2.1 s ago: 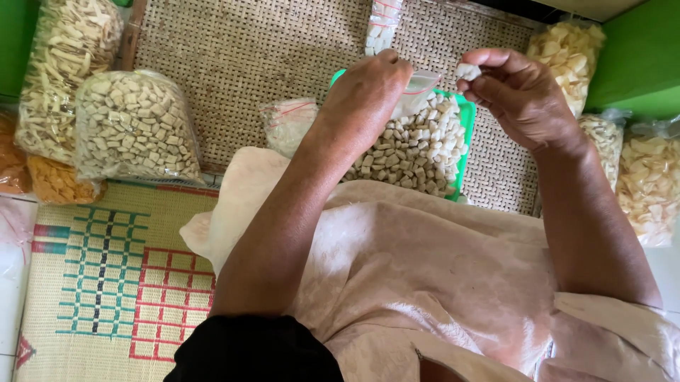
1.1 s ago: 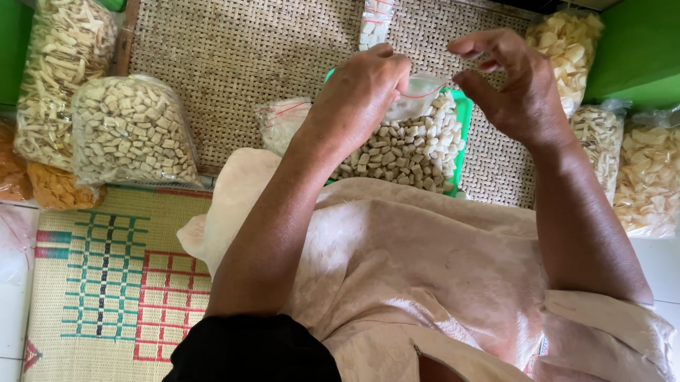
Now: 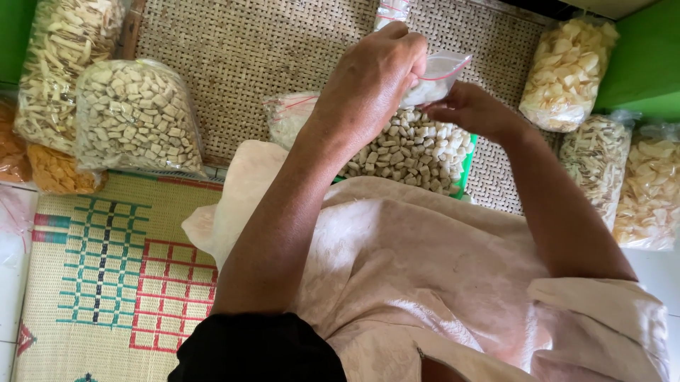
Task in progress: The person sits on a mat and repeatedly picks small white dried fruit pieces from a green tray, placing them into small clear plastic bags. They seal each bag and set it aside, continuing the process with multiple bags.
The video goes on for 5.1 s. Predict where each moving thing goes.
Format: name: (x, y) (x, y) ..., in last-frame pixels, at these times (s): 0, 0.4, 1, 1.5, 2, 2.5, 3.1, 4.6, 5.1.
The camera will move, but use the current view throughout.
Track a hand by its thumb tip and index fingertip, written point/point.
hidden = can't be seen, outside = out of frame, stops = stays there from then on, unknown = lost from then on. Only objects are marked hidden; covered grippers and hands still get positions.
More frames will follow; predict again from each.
small clear zip bag with red stripe: (432, 83) (432, 78) (433, 82) (436, 99) (431, 110) (433, 106) (440, 98) (447, 95) (448, 93)
left hand: (408, 69)/(410, 78) (392, 70)/(407, 80) (406, 73)/(410, 82) (409, 93)/(414, 99) (404, 99)/(414, 103) (415, 105)/(417, 102) (419, 90)/(421, 95) (423, 81)/(425, 89) (418, 83)/(425, 90)
right hand: (430, 115)/(420, 101) (375, 132)/(378, 124) (394, 126)/(395, 124) (478, 65)/(492, 54) (444, 93)/(443, 91) (442, 104)/(447, 88) (446, 94)/(468, 69) (457, 92)/(467, 68) (443, 127)/(437, 120)

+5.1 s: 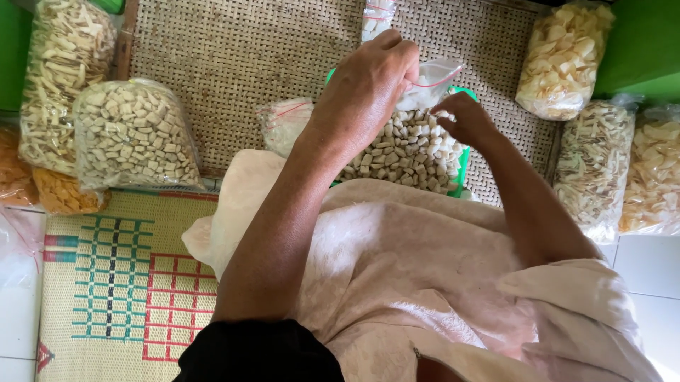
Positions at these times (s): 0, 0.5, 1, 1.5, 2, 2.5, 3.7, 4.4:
small clear zip bag with red stripe: (428, 87) (432, 91) (437, 99) (435, 109) (435, 112) (428, 115) (420, 86) (421, 88)
few white dried fruit pieces: hidden hidden (470, 69) (452, 84) hidden hidden hidden hidden
left hand: (399, 79)/(405, 86) (398, 82)/(406, 89) (410, 86)/(416, 95) (418, 99)/(421, 102) (417, 96)/(421, 101) (418, 100)/(421, 103) (399, 79)/(402, 78) (393, 80)/(401, 82)
right hand: (437, 121)/(431, 114) (420, 137)/(420, 125) (472, 81)/(470, 65) (461, 87)/(467, 73) (459, 96)/(448, 96) (451, 117)/(446, 104) (442, 118)/(436, 107) (405, 128)/(405, 124)

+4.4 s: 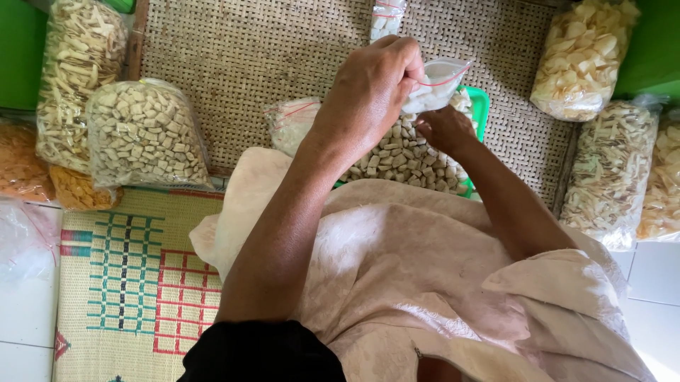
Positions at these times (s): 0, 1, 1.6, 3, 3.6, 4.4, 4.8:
left hand: (407, 78)/(415, 80) (402, 77)/(412, 82) (406, 78)/(417, 85) (449, 77)/(452, 36) (445, 61)/(438, 60) (282, 88)/(254, 51) (269, 122)/(242, 92)
right hand: (418, 125)/(417, 121) (410, 140)/(411, 130) (450, 97)/(446, 95) (468, 66)/(478, 63) (453, 75)/(458, 64) (401, 51)/(404, 52) (386, 67)/(388, 64)

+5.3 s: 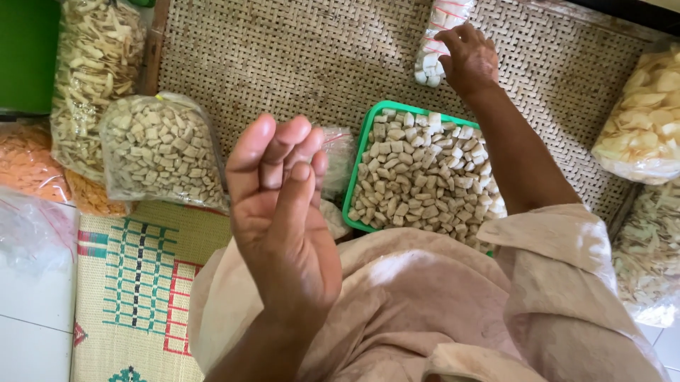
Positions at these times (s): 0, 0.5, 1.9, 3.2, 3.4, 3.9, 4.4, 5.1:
small clear zip bag with red stripe: hidden hidden (323, 135) (447, 145) (471, 181) (557, 174) (582, 165) (541, 173)
left hand: (299, 170)/(264, 127) (317, 80)/(282, 21) (320, 147)/(319, 135) (451, 179)/(424, 145) (475, 197)/(449, 162) (561, 201)/(539, 155) (558, 184)/(548, 159) (523, 184)/(514, 153)
right hand: (443, 58)/(439, 38) (531, 167)/(526, 147) (581, 268)/(577, 245) (531, 233)/(530, 220) (510, 218)/(497, 216) (606, 215)/(629, 219) (607, 189)/(623, 188) (585, 195)/(575, 183)

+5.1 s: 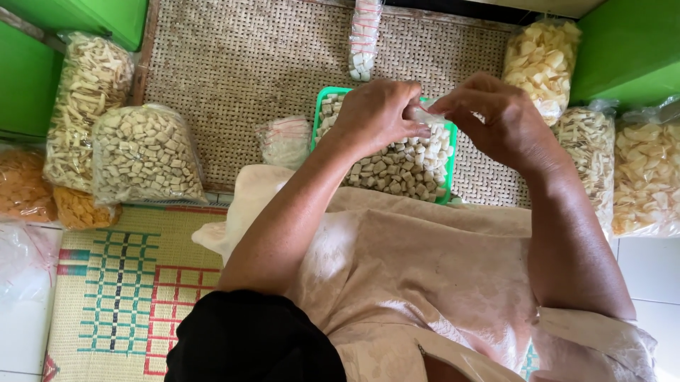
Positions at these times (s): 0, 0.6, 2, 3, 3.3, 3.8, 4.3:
small clear zip bag with red stripe: (427, 115) (422, 113) (418, 93) (414, 95) (416, 103) (418, 115) (425, 108)
few white dried fruit pieces: hidden hidden hidden (411, 135) (445, 70) (423, 93) hidden
left hand: (426, 132)/(411, 109) (405, 110)/(417, 95) (380, 91)/(398, 80) (376, 96)/(393, 82) (393, 96)/(401, 81) (399, 107)/(408, 99) (409, 104)/(408, 100)
right hand: (445, 112)/(438, 107) (424, 100)/(423, 97) (397, 161)/(378, 157) (409, 139)/(408, 135) (452, 74)/(446, 67) (431, 95)/(437, 88) (454, 92)/(453, 74)

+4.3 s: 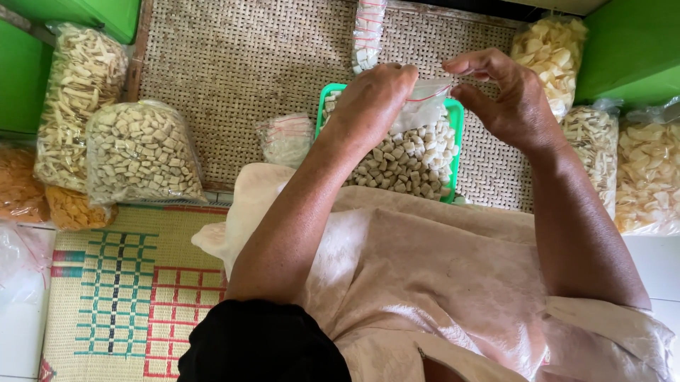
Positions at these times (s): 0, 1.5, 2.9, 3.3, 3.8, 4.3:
small clear zip bag with red stripe: (423, 104) (436, 98) (404, 92) (405, 94) (410, 113) (413, 118)
left hand: (406, 100)/(406, 96) (409, 92)/(412, 96) (367, 87)/(380, 85) (374, 91)/(386, 81) (385, 110)/(399, 92) (391, 109)/(403, 93)
right hand: (453, 88)/(453, 70) (421, 119)/(413, 109) (385, 161)/(378, 155) (423, 98)/(416, 93) (424, 88)/(430, 84) (445, 105)/(406, 100)

